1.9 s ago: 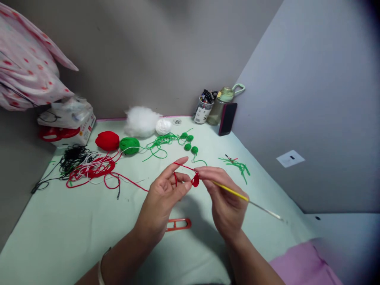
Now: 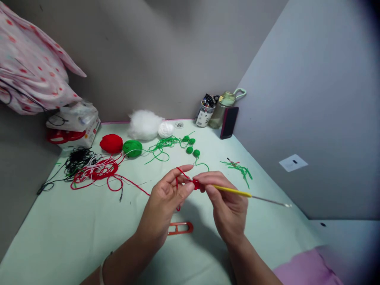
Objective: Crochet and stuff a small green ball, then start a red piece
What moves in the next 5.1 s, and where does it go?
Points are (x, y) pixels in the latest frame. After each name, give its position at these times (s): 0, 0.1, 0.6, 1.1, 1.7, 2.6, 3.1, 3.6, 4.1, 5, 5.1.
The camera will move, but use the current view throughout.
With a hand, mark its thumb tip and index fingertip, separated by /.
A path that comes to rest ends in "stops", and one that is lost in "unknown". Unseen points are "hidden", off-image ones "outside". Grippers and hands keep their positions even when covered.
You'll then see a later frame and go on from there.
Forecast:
yellow-handled crochet hook: (235, 192) (220, 215) (233, 179) (231, 191) (228, 199) (244, 187) (213, 220) (214, 219) (216, 215) (236, 199) (208, 225)
small red crochet piece: (198, 185) (196, 185) (187, 183) (197, 187) (195, 187) (194, 186) hidden hidden hidden (194, 186) (195, 186)
left hand: (195, 180)/(192, 167) (196, 181)/(192, 166) (187, 178)/(192, 166) (196, 183)/(193, 167) (196, 183)/(188, 162) (195, 181)/(195, 168) stops
right hand: (204, 185)/(196, 183) (197, 191)/(189, 184) (214, 177)/(208, 176) (203, 184)/(196, 182) (202, 184)/(194, 181) (217, 182)/(208, 181) (199, 191)/(189, 184) (200, 187)/(191, 184) (200, 188)/(190, 181) (207, 189)/(197, 184) (198, 194)/(188, 187)

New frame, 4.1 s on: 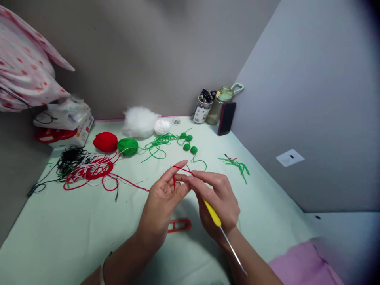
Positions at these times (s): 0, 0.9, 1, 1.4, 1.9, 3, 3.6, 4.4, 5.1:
yellow-handled crochet hook: (213, 214) (233, 197) (204, 224) (231, 185) (236, 180) (228, 174) (233, 177) (229, 178) (240, 185)
left hand: (193, 180)/(188, 162) (189, 180)/(185, 163) (190, 179)/(187, 162) (194, 182)/(192, 168) (186, 175)/(188, 166) (191, 179)/(192, 166) (191, 179)/(190, 166) (191, 180)/(190, 168) (190, 177)/(190, 165)
right hand: (196, 186)/(186, 179) (203, 186)/(193, 182) (194, 192)/(184, 185) (207, 178)/(199, 178) (211, 177)/(203, 176) (212, 176)/(202, 180) (211, 176)/(202, 179) (205, 177)/(199, 175) (210, 180)/(204, 177)

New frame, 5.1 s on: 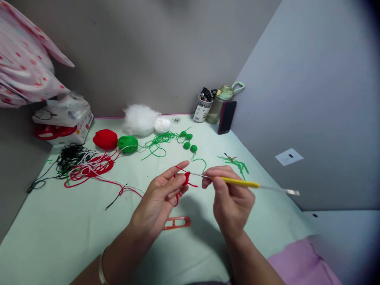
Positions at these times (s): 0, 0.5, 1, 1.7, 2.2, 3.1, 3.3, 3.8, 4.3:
yellow-handled crochet hook: (239, 182) (220, 171) (224, 171) (227, 180) (227, 169) (218, 198) (221, 199) (201, 215) (228, 180)
small red crochet piece: (186, 179) (191, 181) (191, 181) (191, 176) (195, 175) (187, 179) (190, 180) (191, 180) (193, 181)
left hand: (190, 174)/(190, 163) (192, 177)/(187, 164) (192, 178)/(189, 169) (190, 176)/(186, 176) (189, 174)/(187, 181) (190, 178)/(182, 156) (190, 177)/(188, 161) (189, 175)/(183, 157) (194, 178)/(190, 162)
right hand: (210, 177)/(204, 174) (202, 169)/(196, 170) (205, 168)/(199, 168) (204, 173)/(197, 172) (211, 165)/(205, 166) (195, 181)/(188, 174) (198, 181)/(191, 175) (193, 188)/(183, 182) (200, 179)/(192, 176)

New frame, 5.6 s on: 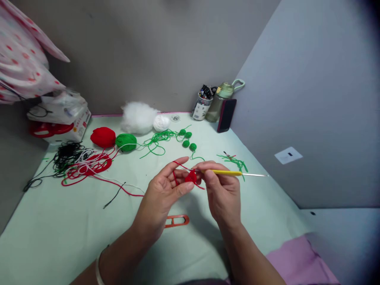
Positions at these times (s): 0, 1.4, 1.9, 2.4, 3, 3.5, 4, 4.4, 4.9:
yellow-handled crochet hook: (227, 173) (229, 193) (232, 174) (225, 180) (221, 174) (227, 173) (231, 171) (230, 173) (214, 179)
left hand: (195, 178)/(188, 159) (189, 177)/(185, 159) (188, 174)/(184, 156) (195, 180)/(187, 155) (197, 183)/(194, 164) (192, 175)/(192, 165) (188, 174)/(186, 174) (191, 176)/(186, 175) (190, 180)/(182, 152)
right hand: (205, 171)/(198, 169) (198, 185)/(188, 182) (212, 173)/(202, 174) (203, 178)/(197, 175) (203, 172)/(197, 171) (206, 168)/(201, 167) (212, 168)/(206, 170) (210, 171)/(203, 171) (188, 179)/(189, 177)

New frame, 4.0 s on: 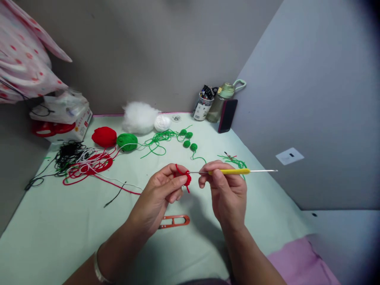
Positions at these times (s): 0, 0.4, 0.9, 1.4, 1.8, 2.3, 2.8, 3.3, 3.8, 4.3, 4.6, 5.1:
yellow-handled crochet hook: (233, 172) (232, 174) (216, 180) (209, 180) (214, 179) (205, 185) (207, 186) (214, 188) (201, 185) (172, 187) (169, 185) (169, 167)
small red crochet piece: (187, 180) (188, 180) (185, 179) (184, 178) (186, 176) (183, 174) (184, 172) (190, 175) (183, 171) (178, 174) (178, 171) (173, 170)
left hand: (190, 174)/(187, 174) (192, 176)/(188, 175) (192, 180)/(183, 152) (190, 179)/(185, 184) (176, 175)/(176, 186) (183, 173)/(183, 180) (181, 170)/(179, 177) (184, 171)/(176, 180) (179, 167)/(175, 171) (180, 169)/(177, 173) (178, 168)/(176, 172) (176, 169)/(169, 174)
right hand: (214, 168)/(207, 170) (212, 171)/(205, 171) (189, 179)/(190, 177) (185, 177)/(186, 175) (186, 176)/(193, 175) (182, 177)/(185, 176) (184, 174)/(189, 175) (185, 178)/(194, 179) (183, 174)/(186, 169) (183, 178)/(171, 172) (181, 171)/(179, 161) (180, 174)/(180, 178)

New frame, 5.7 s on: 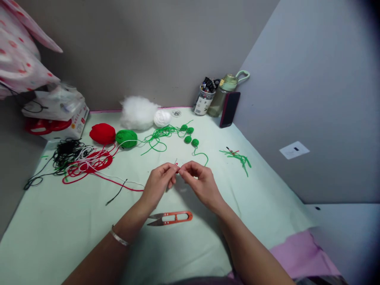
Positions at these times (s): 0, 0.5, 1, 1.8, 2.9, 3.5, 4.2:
yellow-handled crochet hook: (175, 163) (166, 187) (167, 187) (170, 187) (169, 185) (160, 184) (151, 178)
small red crochet piece: (178, 169) (177, 169) (181, 171) (179, 169) (178, 170) (171, 168) (159, 157)
orange thread snips: (170, 218) (170, 218) (170, 218) (170, 218) (170, 218) (170, 218) (183, 177)
left hand: (178, 168)/(179, 173) (181, 168)/(175, 169) (182, 170)/(179, 171) (182, 167)/(178, 169) (179, 166)/(178, 168) (174, 162)/(166, 163) (162, 154)/(156, 155)
right hand: (179, 170)/(180, 175) (182, 169)/(178, 172) (184, 167)/(180, 170) (182, 169)/(179, 170) (182, 168)/(181, 172) (188, 166)/(187, 170) (180, 169)/(174, 177)

